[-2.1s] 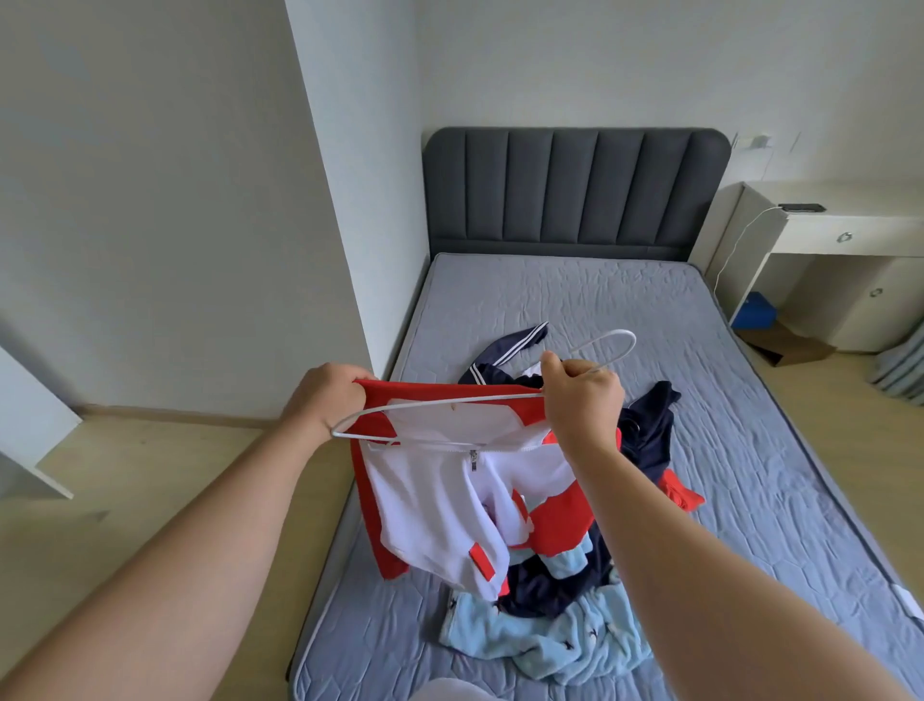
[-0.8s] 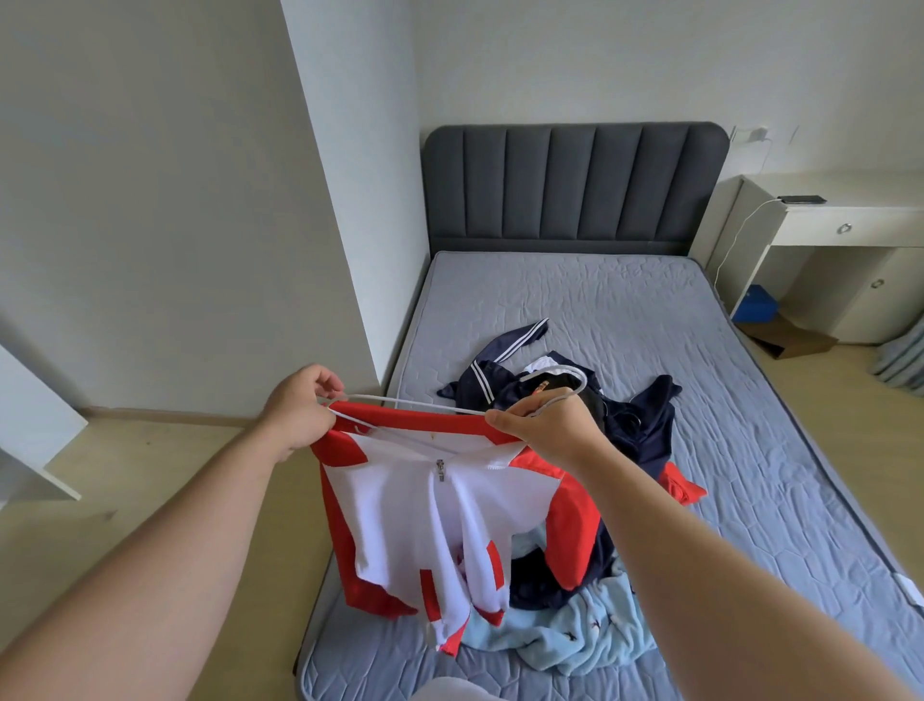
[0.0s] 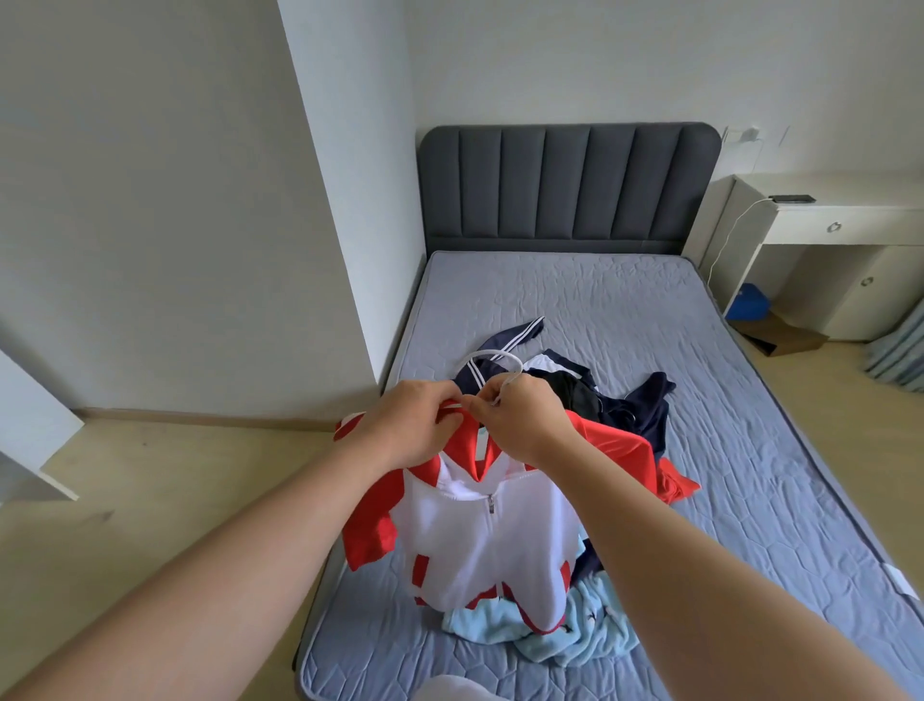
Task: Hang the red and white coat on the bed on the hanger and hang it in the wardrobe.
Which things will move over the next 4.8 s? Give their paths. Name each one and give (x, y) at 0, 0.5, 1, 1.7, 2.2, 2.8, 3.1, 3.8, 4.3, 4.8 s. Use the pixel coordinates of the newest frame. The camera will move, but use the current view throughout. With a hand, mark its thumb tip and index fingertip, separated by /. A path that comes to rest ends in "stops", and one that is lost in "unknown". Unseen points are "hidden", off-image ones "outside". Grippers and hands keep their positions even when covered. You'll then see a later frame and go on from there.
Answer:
red and white jacket: (488, 513) (471, 498) (485, 514) (480, 519) (481, 480) (492, 494) (486, 508) (427, 500) (381, 508) (375, 514)
white wire hanger: (488, 397) (494, 377) (481, 397) (491, 372) (494, 364) (475, 374) (476, 369) (394, 379) (341, 376) (293, 390)
left hand: (450, 408)/(461, 405) (448, 369)/(457, 355) (460, 401)/(466, 381) (470, 387)/(475, 369) (417, 379)/(460, 348) (388, 441)/(408, 400) (334, 442)/(344, 438) (369, 388)/(369, 385) (346, 380)/(299, 394) (305, 392)/(236, 424)
right hand: (459, 394)/(484, 418) (566, 415)/(546, 401) (578, 412)/(561, 412) (540, 396)/(542, 374) (527, 368)/(523, 363) (521, 373)/(488, 370) (518, 371)/(490, 376) (439, 406)/(420, 384) (458, 400)/(452, 455) (411, 396)/(452, 413)

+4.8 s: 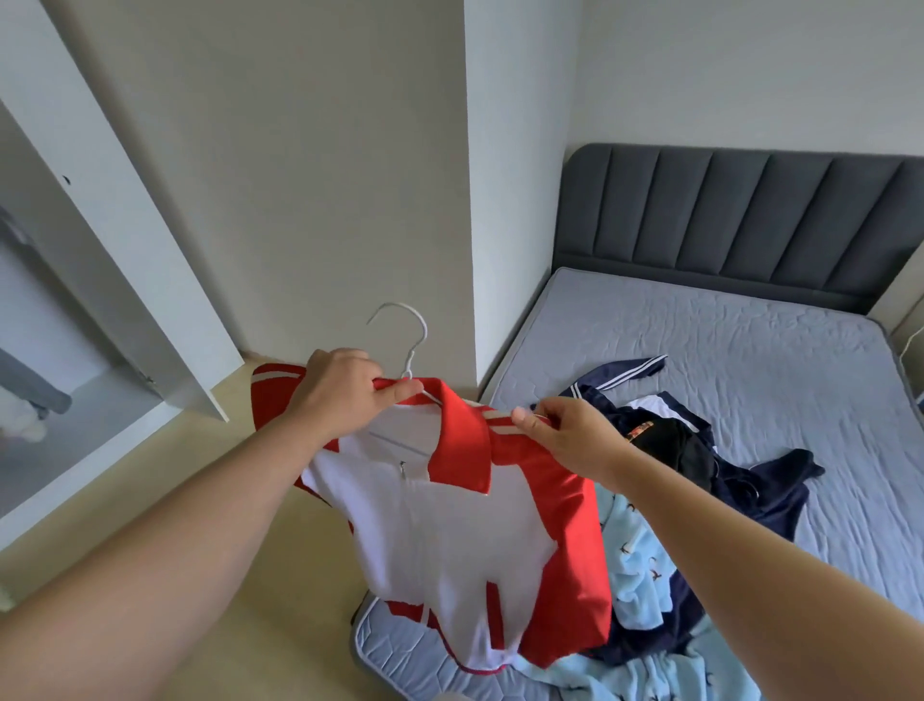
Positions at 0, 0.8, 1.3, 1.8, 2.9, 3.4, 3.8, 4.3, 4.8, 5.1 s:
red and white jacket: (455, 513) (408, 469) (381, 506) (251, 540) (51, 361) (28, 307) outside outside outside outside
white wire hanger: (409, 379) (368, 345) (318, 386) (139, 427) outside outside outside outside outside outside
left hand: (418, 384)/(358, 397) (379, 345)/(328, 383) (319, 415)/(289, 410) (59, 469)/(97, 446) outside outside outside outside outside outside
right hand: (511, 410)/(549, 437) (539, 441)/(535, 414) (364, 402)/(387, 411) (182, 416)/(220, 426) outside/(3, 287) outside outside outside outside outside

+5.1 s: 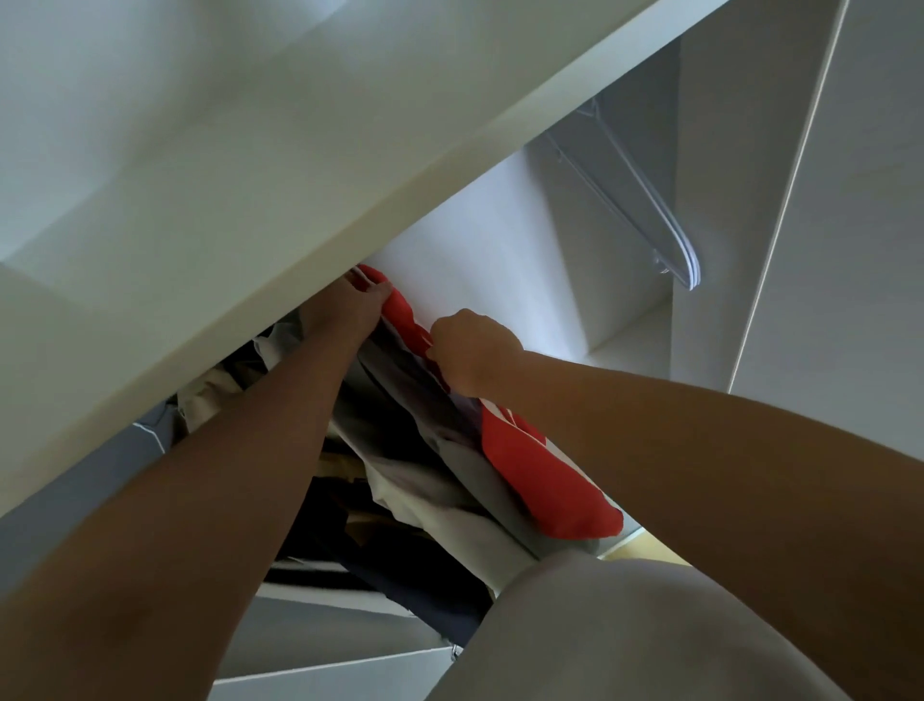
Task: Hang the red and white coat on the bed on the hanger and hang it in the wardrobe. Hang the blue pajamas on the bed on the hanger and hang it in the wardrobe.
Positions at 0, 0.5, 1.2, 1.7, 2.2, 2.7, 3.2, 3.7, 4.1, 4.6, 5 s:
white wire hanger: hidden hidden (608, 147) (573, 154) (537, 183) (701, 434) hidden hidden hidden hidden hidden
left hand: (390, 283)/(349, 277) (577, 211)/(583, 231) (633, 188)/(633, 196) (633, 190)/(636, 208) (622, 215)/(612, 213) (688, 359)/(737, 412) unknown
right hand: (437, 346)/(453, 360) (631, 291)/(610, 301) (704, 288)/(683, 298) (711, 274)/(699, 276) (697, 323)/(674, 315) outside/(913, 687) unknown

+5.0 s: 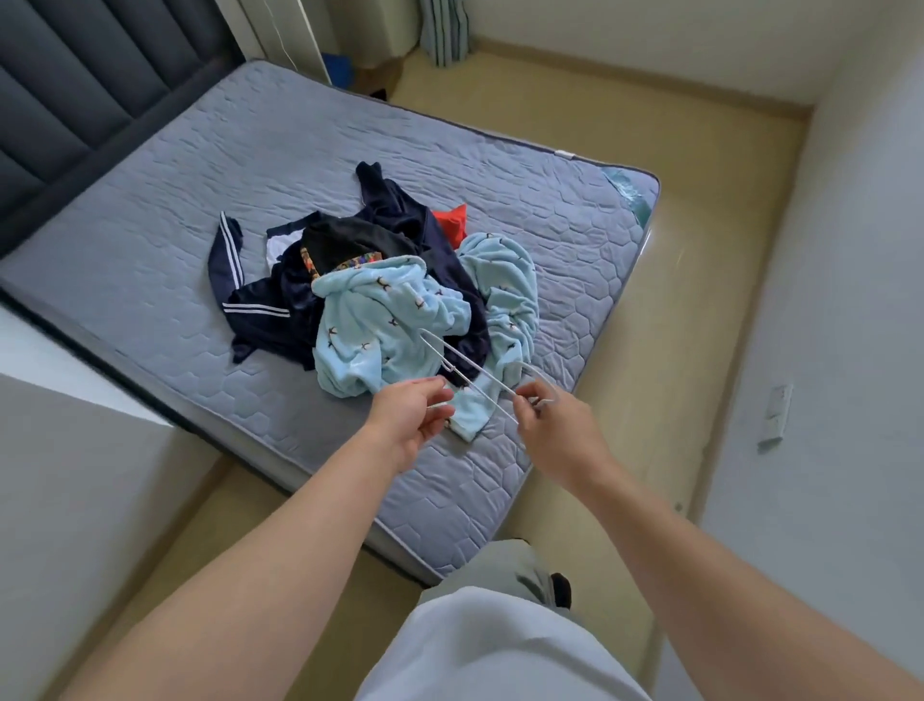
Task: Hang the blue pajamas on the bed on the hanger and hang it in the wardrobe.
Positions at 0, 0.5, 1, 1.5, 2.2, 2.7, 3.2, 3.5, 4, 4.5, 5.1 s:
light blue pajama top: (383, 325) (383, 325) (381, 315) (381, 314) (399, 249) (452, 207) (439, 228) (424, 252) (421, 279) (460, 238) (441, 274)
white wire hanger: (513, 402) (506, 285) (494, 267) (480, 249) (489, 172) (489, 112) (527, 118) (520, 142) (420, 40) (411, 53) (458, 58)
left hand: (441, 381)/(445, 382) (426, 314)/(427, 310) (435, 285)/(425, 300) (411, 278)/(405, 292) (372, 139)/(379, 187) outside/(390, 13) (428, 13)/(420, 6) (413, 31)/(393, 32) (329, 160)/(302, 142) (410, 173)/(404, 143) (389, 120)/(381, 135)
right hand: (520, 398)/(514, 409) (503, 270)/(502, 281) (490, 256)/(487, 259) (475, 239)/(475, 249) (484, 164)/(491, 178) (474, 102)/(447, 83) (440, 89)/(425, 95) (431, 128)/(419, 126) (410, 89)/(422, 104) (432, 93)/(434, 94) (425, 38)/(437, 45)

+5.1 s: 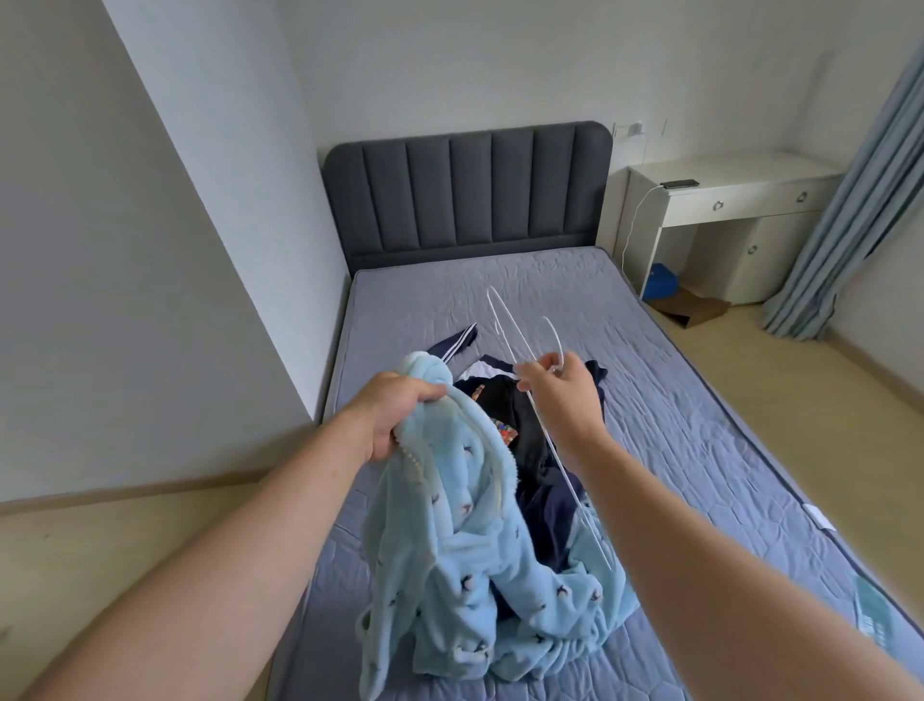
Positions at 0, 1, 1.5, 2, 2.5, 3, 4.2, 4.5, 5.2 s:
light blue pajama top: (455, 520) (438, 505) (459, 506) (461, 478) (495, 491) (505, 486) (434, 531) (267, 611) outside
white wire hanger: (541, 397) (459, 396) (506, 398) (515, 363) (516, 374) (528, 361) (371, 412) (178, 512) outside
left hand: (446, 399)/(444, 401) (331, 401)/(369, 377) (273, 415)/(310, 405) (274, 401)/(291, 385) (435, 390)/(424, 393) (412, 422)/(417, 387) (321, 489)/(321, 464) (143, 626)/(118, 601) outside
right hand: (519, 368)/(533, 377) (458, 388)/(490, 408) (510, 380)/(525, 410) (501, 359)/(518, 392) (486, 390)/(509, 413) (504, 379)/(521, 394) (355, 430)/(384, 439) (161, 538)/(208, 532) outside

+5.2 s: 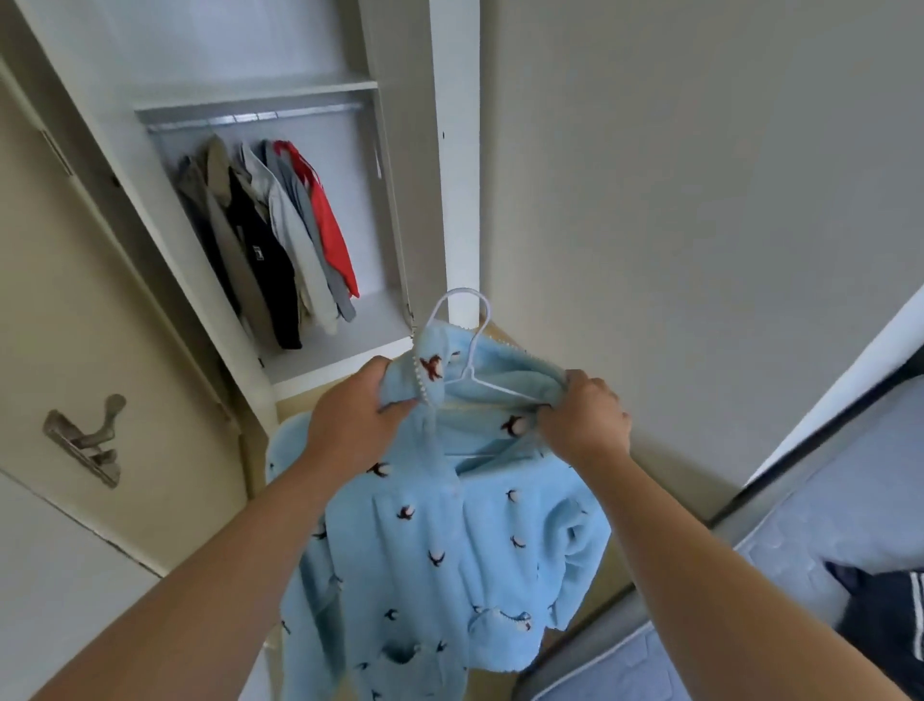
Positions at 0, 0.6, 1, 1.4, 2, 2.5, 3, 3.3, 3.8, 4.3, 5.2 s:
light blue pajama top: (433, 520) (393, 332) (366, 290) (371, 240) (391, 193) (374, 190) (340, 176) (325, 169) (326, 177) stops
white wire hanger: (469, 376) (393, 256) (360, 221) (362, 180) (369, 149) (355, 135) (321, 121) (305, 118) hidden hidden (305, 130)
left hand: (414, 393)/(393, 389) (361, 277)/(349, 265) (339, 247)/(328, 235) (349, 202)/(346, 182) (375, 148)/(377, 142) (356, 137)/(362, 145) (321, 126)/(326, 132) (304, 118)/(308, 124) (301, 125)/(302, 132) (341, 141)/(335, 144) (373, 142)/(374, 145)
right hand: (553, 411)/(565, 385) (446, 275)/(442, 257) (395, 236)/(406, 238) (390, 195)/(396, 198) (387, 165)/(389, 164) (365, 155)/(370, 155) (343, 166)/(343, 160) (333, 159)/(332, 160) (329, 161)/(328, 158) (348, 163)/(351, 172) (377, 161)/(377, 171)

